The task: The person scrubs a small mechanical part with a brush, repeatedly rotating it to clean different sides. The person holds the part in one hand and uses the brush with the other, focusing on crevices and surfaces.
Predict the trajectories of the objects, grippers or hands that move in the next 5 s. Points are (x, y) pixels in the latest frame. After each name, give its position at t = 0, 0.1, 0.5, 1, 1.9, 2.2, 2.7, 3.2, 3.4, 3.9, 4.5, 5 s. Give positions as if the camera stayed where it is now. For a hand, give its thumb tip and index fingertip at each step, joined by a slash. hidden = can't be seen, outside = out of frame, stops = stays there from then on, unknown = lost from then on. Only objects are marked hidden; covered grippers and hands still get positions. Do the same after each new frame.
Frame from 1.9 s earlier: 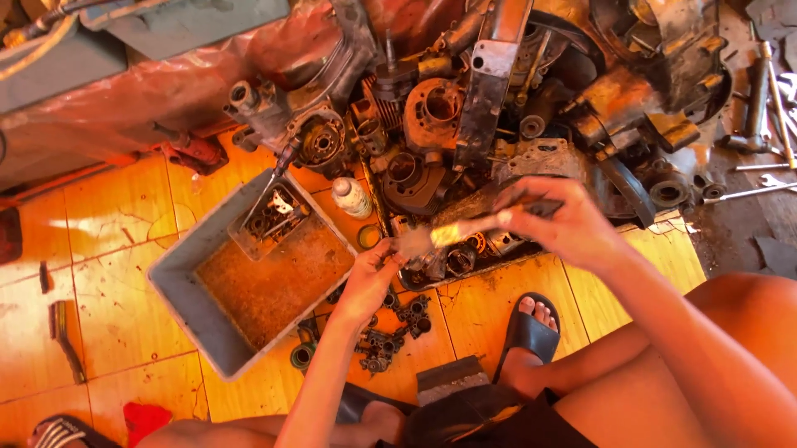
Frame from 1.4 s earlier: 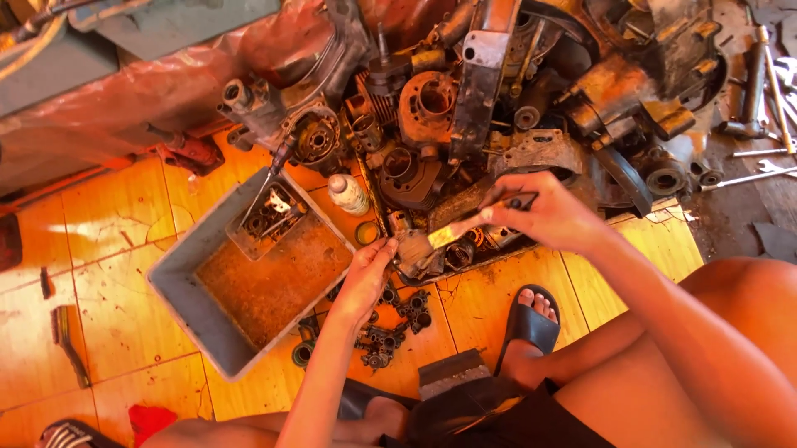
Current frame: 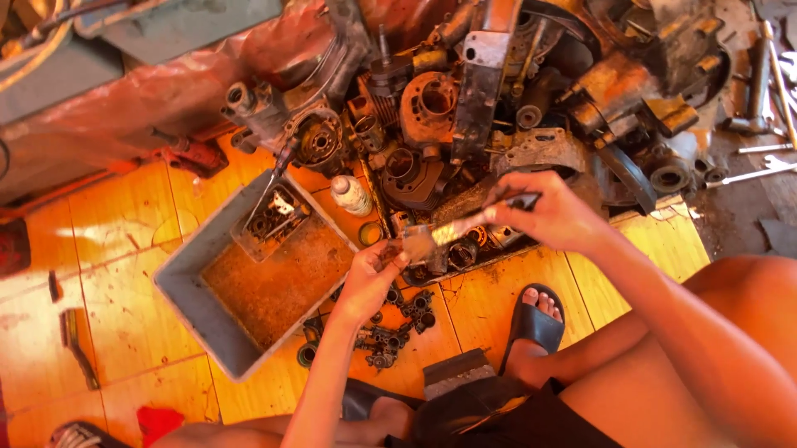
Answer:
wooden-handled paintbrush: (467, 224) (471, 209) (465, 213) (455, 232) (446, 229) (456, 214) (445, 229) (467, 193) (456, 207) (465, 209) (471, 189) (452, 213)
small silver metal carburetor part: (416, 249) (419, 246) (408, 238) (407, 232) (408, 252) (408, 254) (402, 255) (404, 252) (405, 257) (403, 257) (400, 248) (391, 242)
left hand: (405, 254)/(412, 249) (407, 256)/(412, 252) (398, 252)/(400, 241) (403, 255)/(401, 241) (404, 251)/(412, 244) (396, 251)/(408, 249) (399, 253)/(411, 254) (384, 249)/(398, 251) (384, 246)/(396, 254) (382, 243)/(395, 249) (379, 241)/(391, 243) (367, 243)/(374, 243)
right hand: (490, 220)/(489, 215) (498, 210)/(497, 201) (491, 219)/(491, 207) (480, 234)/(475, 226) (466, 228)/(462, 224) (470, 215)/(470, 215) (462, 219)/(462, 219) (499, 184)/(500, 188) (485, 190)/(490, 194) (497, 193)/(503, 202) (500, 175)/(502, 180) (479, 202)/(476, 205)

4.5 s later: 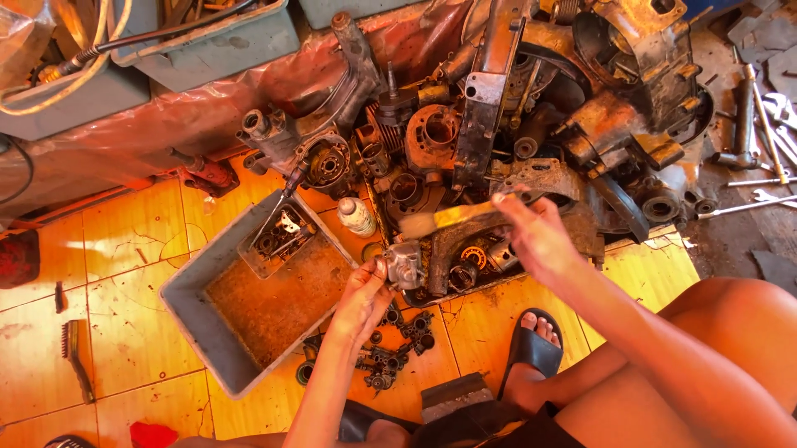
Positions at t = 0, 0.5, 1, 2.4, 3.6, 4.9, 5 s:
wooden-handled paintbrush: (470, 212) (452, 233) (450, 258) (445, 255) (463, 230) (455, 225) (449, 239)
small silver metal carburetor part: (402, 266) (393, 261) (393, 257) (403, 268) (413, 279) (390, 264) (385, 265)
left hand: (382, 259)/(394, 261) (370, 261)/(376, 261) (373, 257)/(380, 264) (365, 244)/(397, 252) (372, 264)/(374, 255) (356, 248)/(385, 249) (355, 246)/(382, 246)
right hand: (496, 200)/(499, 204) (477, 223)/(474, 227) (459, 263)/(459, 254) (454, 256)/(452, 249) (476, 213)/(484, 221) (484, 217)/(478, 224) (478, 232)/(471, 239)

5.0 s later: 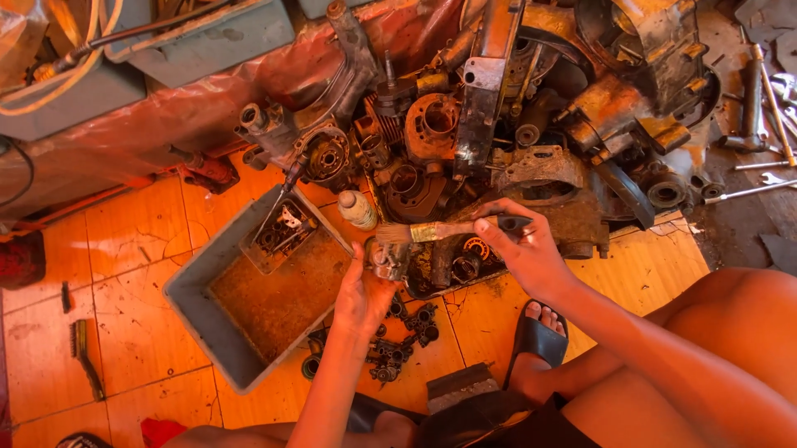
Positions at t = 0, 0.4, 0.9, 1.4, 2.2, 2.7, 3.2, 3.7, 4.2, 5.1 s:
wooden-handled paintbrush: (451, 229) (447, 227) (454, 212) (461, 211) (453, 237) (463, 191) (453, 222) (452, 208) (450, 213) (453, 222)
small silver metal carburetor part: (387, 258) (380, 253) (374, 248) (389, 254) (404, 264) (398, 254) (393, 251) (396, 236) (402, 239) (393, 248)
left hand: (356, 239)/(383, 238) (349, 237)/(371, 236) (340, 237)/(360, 239) (362, 241)/(385, 243) (378, 253)/(400, 252) (370, 242)/(390, 240) (364, 242)/(389, 237) (382, 249)/(378, 242) (383, 244)/(382, 232) (393, 251)/(384, 240)
right hand: (480, 221)/(473, 228) (476, 217)/(472, 227) (478, 207)/(474, 211) (491, 203)/(484, 204) (472, 222)/(470, 228) (491, 182)/(487, 183) (477, 209)/(472, 213) (477, 192)/(473, 195) (475, 205)/(476, 207) (469, 209)/(468, 212)

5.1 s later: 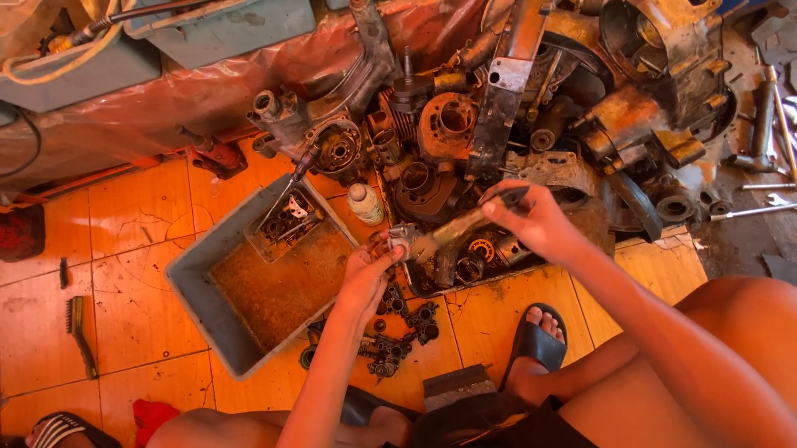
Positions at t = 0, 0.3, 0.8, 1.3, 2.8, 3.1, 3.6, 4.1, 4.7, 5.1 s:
wooden-handled paintbrush: (467, 220) (457, 234) (469, 217) (468, 221) (468, 236) (458, 264) (458, 255) (450, 242) (471, 246) (453, 262)
small silver metal carburetor part: (402, 243) (411, 256) (415, 254) (418, 253) (398, 252) (396, 251) (392, 242) (394, 240) (403, 236) (396, 241)
left hand: (402, 245)/(394, 235) (395, 243)/(398, 241) (406, 256)/(401, 246) (397, 248)/(399, 228) (379, 239)/(372, 232) (372, 239)/(367, 233) (365, 235)/(358, 235) (373, 228)/(372, 229) (383, 229)/(390, 232) (379, 237)/(387, 234)
right hand: (484, 208)/(483, 212) (474, 227)/(471, 228) (488, 211)/(485, 215) (489, 210)/(485, 211) (487, 232)/(479, 229) (461, 271)/(458, 266) (460, 260)/(458, 257) (458, 254)/(456, 254) (476, 246)/(471, 246) (458, 273)/(456, 268)

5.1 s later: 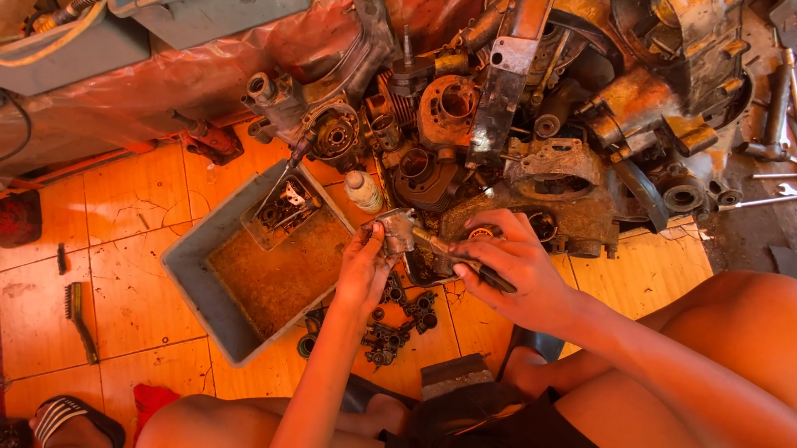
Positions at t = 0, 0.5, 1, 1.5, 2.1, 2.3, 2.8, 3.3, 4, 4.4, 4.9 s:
wooden-handled paintbrush: (453, 255) (439, 253) (443, 255) (455, 257) (452, 241) (465, 258) (459, 256) (435, 241) (454, 219) (441, 223) (456, 233)
small silver metal carburetor part: (396, 231) (405, 237) (410, 223) (405, 219) (423, 223) (412, 220) (401, 216) (395, 216) (399, 198) (387, 202) (388, 201)
left hand: (378, 227)/(386, 224) (390, 223)/(389, 221) (405, 236)/(405, 223) (400, 237)/(393, 219) (362, 217)/(384, 219) (352, 217)/(375, 222) (347, 206)/(382, 194) (338, 211)/(371, 218) (334, 206)/(378, 197) (324, 206)/(351, 234) (329, 196)/(369, 223)
right hand: (458, 267)/(456, 261) (448, 273)/(446, 266) (454, 271)/(452, 269) (465, 269)/(462, 269) (461, 259)/(460, 256) (469, 266)/(472, 267) (473, 275)/(466, 261) (448, 255)/(447, 252) (472, 225)/(460, 217) (462, 237)/(453, 232) (475, 236)/(466, 229)

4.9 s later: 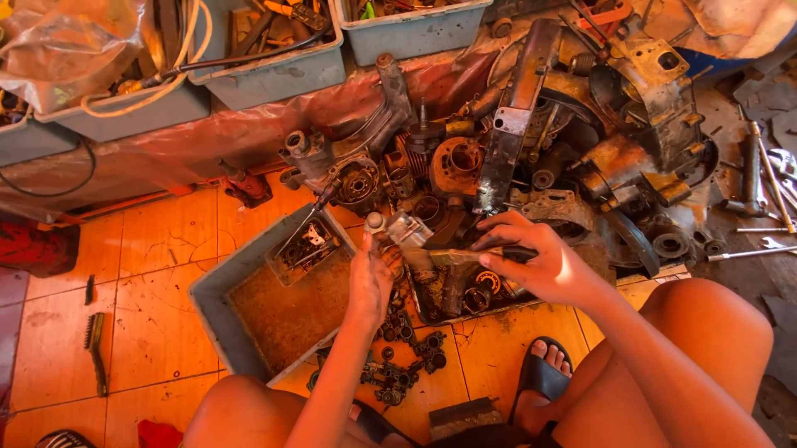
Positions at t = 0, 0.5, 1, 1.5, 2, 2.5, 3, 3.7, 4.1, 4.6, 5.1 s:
wooden-handled paintbrush: (467, 256) (481, 250) (471, 248) (478, 250) (484, 251) (450, 266) (462, 264) (469, 258) (468, 267) (468, 276) (461, 282)
small silver metal carburetor part: (408, 231) (411, 239) (416, 249) (412, 247) (401, 250) (404, 251) (402, 253) (414, 257) (417, 264) (420, 275) (411, 281)
left hand: (360, 225)/(392, 250) (372, 241)/(389, 270) (397, 233)/(414, 238) (400, 245)/(407, 252) (388, 241)/(393, 252) (392, 241)/(400, 253) (393, 243)/(398, 262) (398, 245)/(406, 256) (410, 249)/(413, 257) (408, 263)/(407, 269) (411, 264)/(411, 273)
right hand: (482, 258)/(475, 254) (497, 254)/(492, 252) (493, 253)/(491, 255) (498, 255)/(497, 253) (504, 258)/(495, 256) (463, 283)/(465, 281) (473, 277)/(475, 279) (484, 271)/(488, 275) (482, 275)/(482, 277) (484, 286)/(487, 289) (476, 294)/(476, 293)

